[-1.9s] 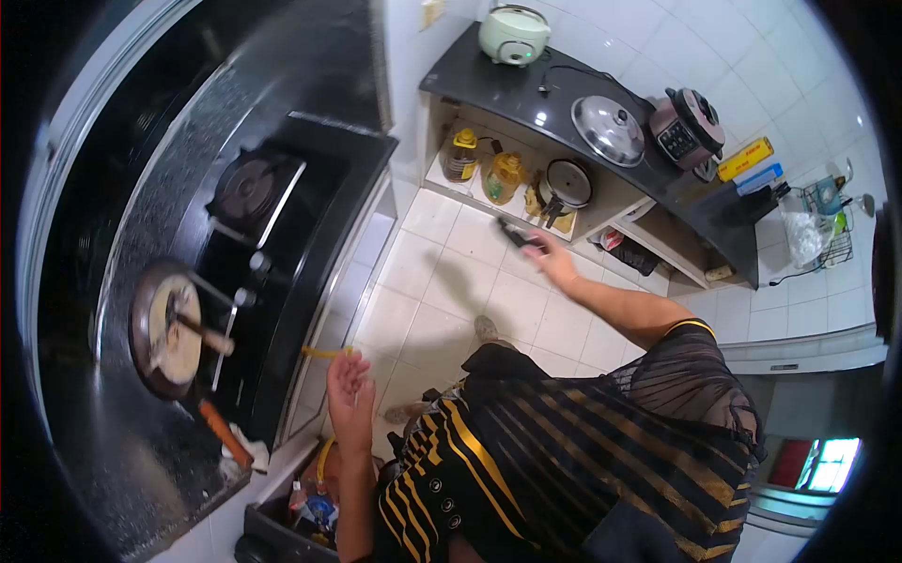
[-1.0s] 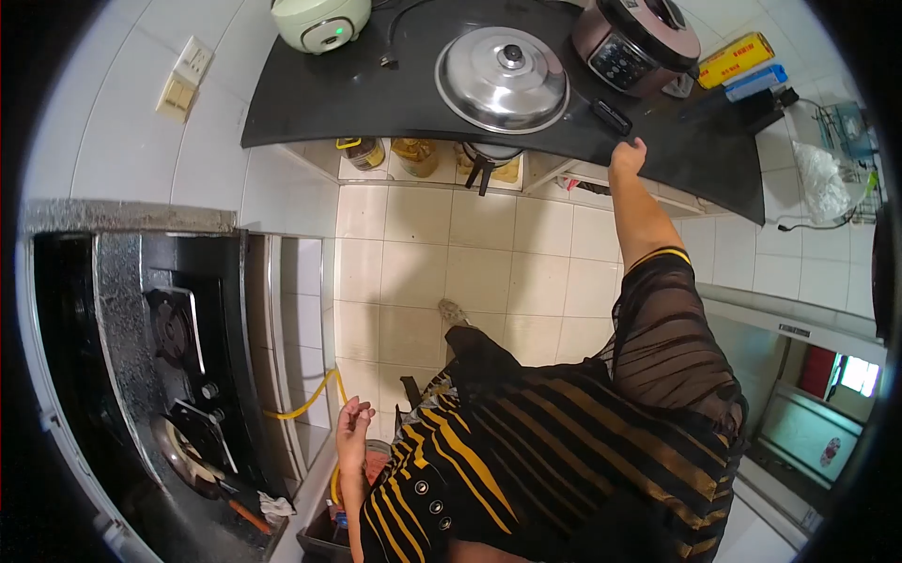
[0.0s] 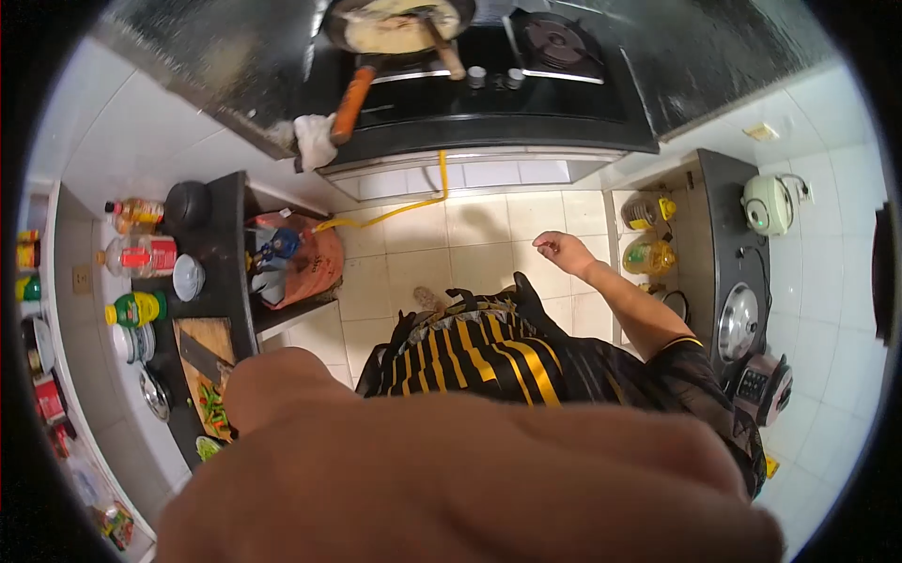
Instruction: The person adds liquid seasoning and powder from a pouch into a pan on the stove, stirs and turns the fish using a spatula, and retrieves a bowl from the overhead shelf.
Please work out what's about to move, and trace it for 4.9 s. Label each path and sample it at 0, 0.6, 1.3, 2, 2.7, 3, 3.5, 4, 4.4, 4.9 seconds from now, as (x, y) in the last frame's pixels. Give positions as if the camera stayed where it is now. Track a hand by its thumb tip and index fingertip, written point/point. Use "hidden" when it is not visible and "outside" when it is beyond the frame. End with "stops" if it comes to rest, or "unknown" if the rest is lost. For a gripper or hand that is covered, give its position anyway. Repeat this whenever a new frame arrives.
clear plastic bottle with red label: (140, 256) (140, 256) (140, 256) (140, 256) (140, 256) (140, 256) (140, 256) (132, 270) stops
right hand: (541, 251)/(538, 247) (508, 185)/(512, 187) (445, 161)/(451, 165) (393, 248)/(391, 252) (346, 257)/(353, 253) (307, 264)/(316, 265) (175, 279)/(178, 278) (131, 270)/(133, 261) (110, 271)/(109, 273) unknown

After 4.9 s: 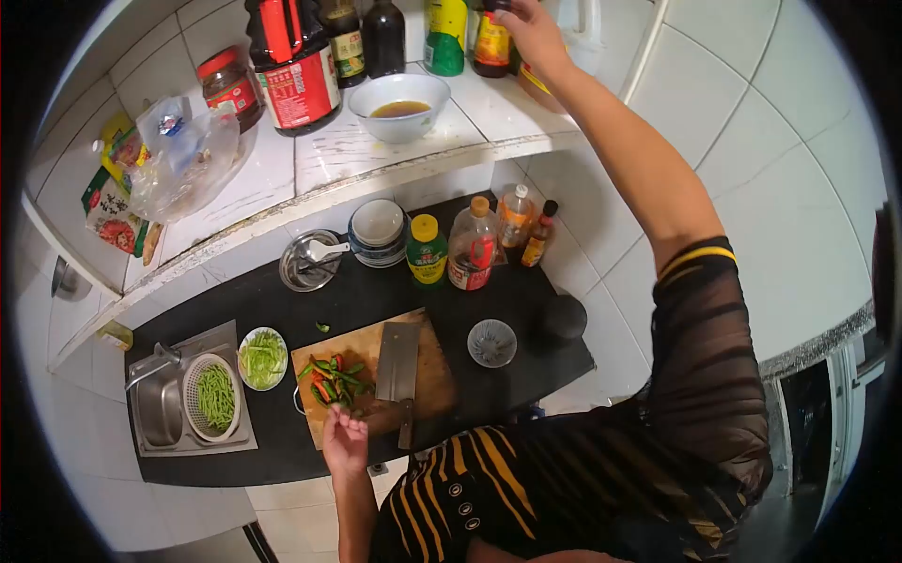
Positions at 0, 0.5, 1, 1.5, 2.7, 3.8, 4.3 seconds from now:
green seasoning bottle with yellow cap: (447, 35) (447, 35) (445, 29) (451, 20) (528, 50) hidden hidden
left hand: (329, 412)/(334, 410) (324, 493)/(328, 489) (320, 449)/(326, 445) (328, 472)/(332, 469) (319, 463)/(330, 462) (353, 427)/(361, 423) (341, 445)/(350, 441)
right hand: (491, 14)/outside (477, 10)/(519, 0) (444, 4)/outside (436, 23)/(455, 13) (504, 56)/(528, 38) (495, 29)/(499, 7) (413, 245)/(404, 217)

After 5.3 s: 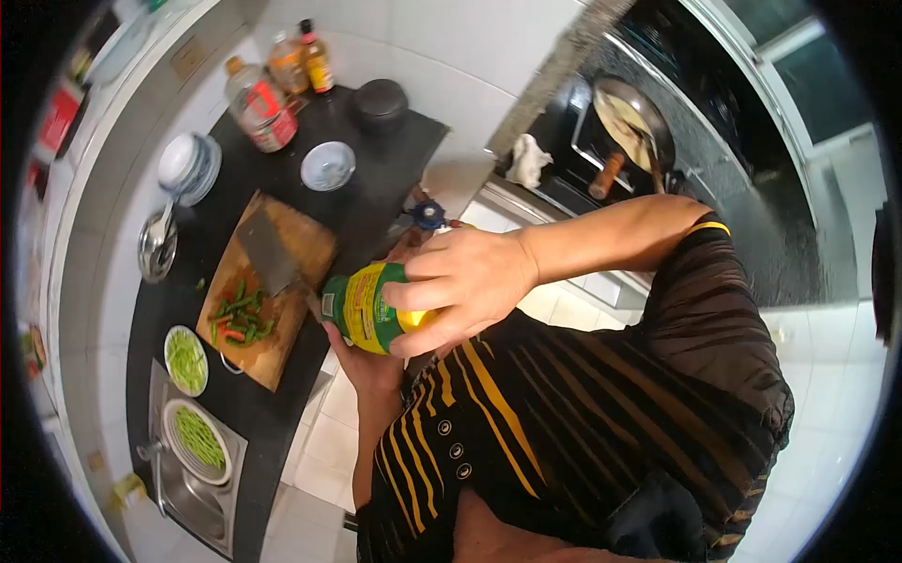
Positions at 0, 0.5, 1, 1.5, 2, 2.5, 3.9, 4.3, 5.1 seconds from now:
green seasoning bottle with yellow cap: (375, 307) (588, 246) (673, 105) (679, 100) (674, 99) (671, 100) (663, 100) stops
left hand: (326, 320)/(356, 284) (586, 226)/(585, 214) (708, 106)/(699, 87) (717, 109)/(713, 86) (713, 108)/(711, 87) (707, 108)/(707, 87) (697, 107)/(693, 88) stops
right hand: (446, 347)/(410, 337) (690, 218)/(673, 220) (715, 136)/(698, 99) (707, 109)/(706, 81) (704, 110)/(703, 83) (702, 111)/(702, 82) (697, 110)/(695, 88) (700, 110)/(696, 81) (692, 106)/(688, 84)

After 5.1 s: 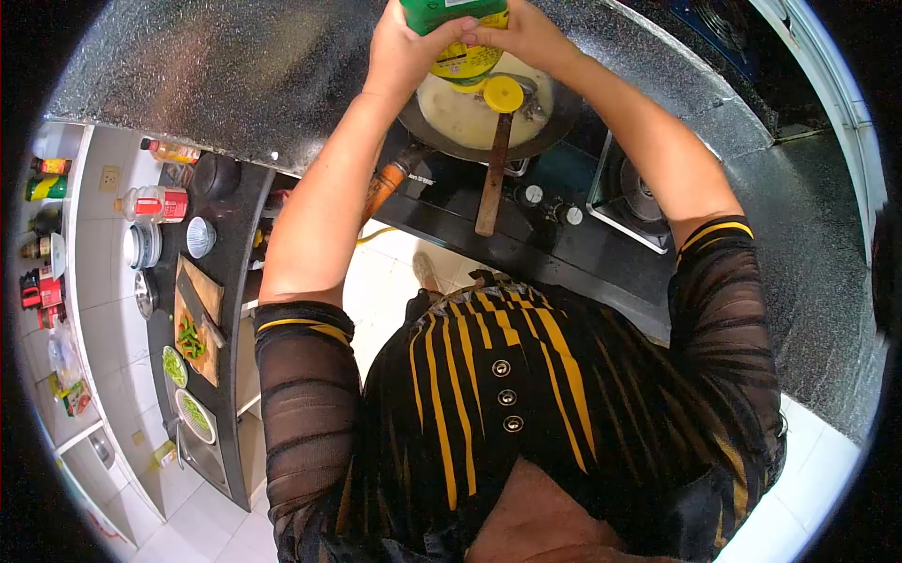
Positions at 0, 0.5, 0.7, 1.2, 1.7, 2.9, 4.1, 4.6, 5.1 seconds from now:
green seasoning bottle with yellow cap: (459, 34) (461, 40) (462, 19) (461, 28) (460, 27) (401, 4) hidden hidden (48, 189)
left hand: (470, 17)/outside (473, 15)/outside (479, 23)/outside (477, 24)/outside (478, 19)/outside outside unknown
right hand: (462, 32)/outside (461, 30)/outside (464, 42)/outside (464, 46)/outside (463, 42)/outside (481, 25)/outside (241, 184)/(239, 183) (235, 206)/(239, 202) (343, 137)/(353, 132)

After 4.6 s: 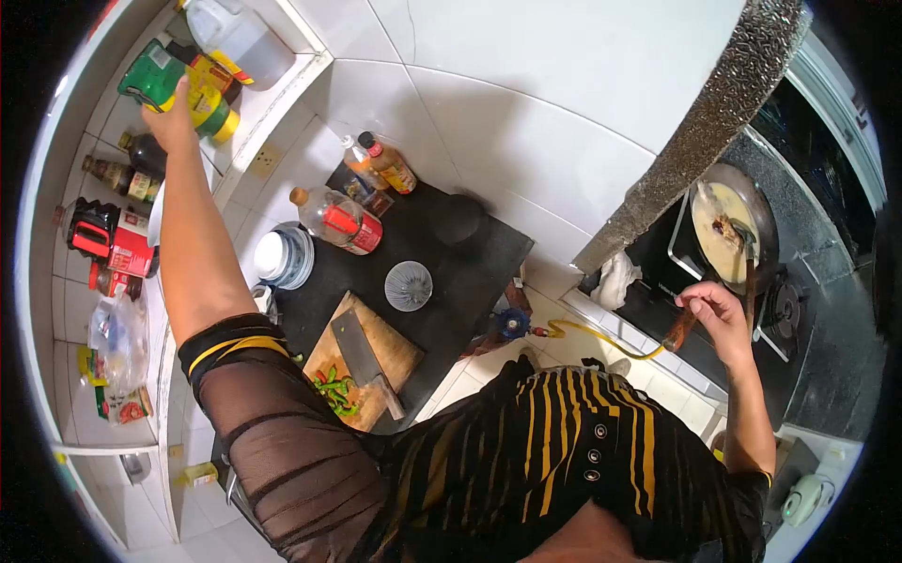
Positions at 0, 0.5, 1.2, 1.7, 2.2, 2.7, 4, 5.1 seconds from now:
green seasoning bottle with yellow cap: (180, 91) (240, 86) stops
metal spatula with wooden handle: (750, 274) (750, 274) (768, 281) (799, 238) (769, 229) (782, 243) (777, 275) (792, 277)
cooked green scallion: hidden hidden hidden hidden hidden (776, 230) (751, 231) (775, 232)
left hand: (185, 77)/(158, 92) (160, 108)/(145, 119) (662, 329)/(659, 313) (694, 325)/(680, 304) (689, 323)/(675, 302) (681, 325)/(668, 302) (693, 325)/(678, 306) (687, 324)/(676, 304)
right hand: (693, 302)/(686, 298) (753, 274)/(748, 270) (773, 305)/(772, 299) (827, 236)/(822, 233) (799, 238)/(795, 231) (803, 271)/(803, 266) (806, 303)/(804, 298) (813, 306)/(813, 301)

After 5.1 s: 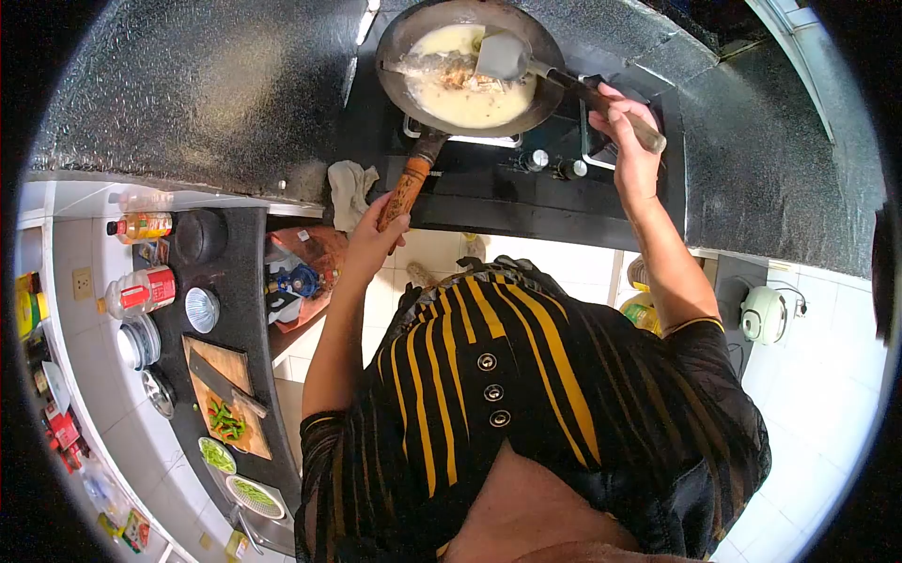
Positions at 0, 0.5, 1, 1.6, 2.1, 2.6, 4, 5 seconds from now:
metal spatula with wooden handle: (567, 84) (598, 72) (596, 64) (573, 78) (543, 87) (502, 103) outside (280, 539)
cooked green scallion: (479, 42) (510, 22) (483, 19) (458, 26) (437, 42) (353, 121) hidden hidden
left hand: (406, 217)/(397, 197) (406, 217)/(394, 196) (406, 218)/(395, 197) (404, 220)/(395, 197) (357, 255)/(357, 234) (394, 347)/(392, 329) (438, 524)/(443, 515) (412, 524)/(410, 518)
right hand: (616, 111)/(613, 103) (639, 128)/(639, 117) (646, 137)/(649, 126) (658, 129)/(651, 119) (630, 120)/(622, 116) (621, 103)/(611, 99) (280, 561)/outside (257, 537)/(264, 534)

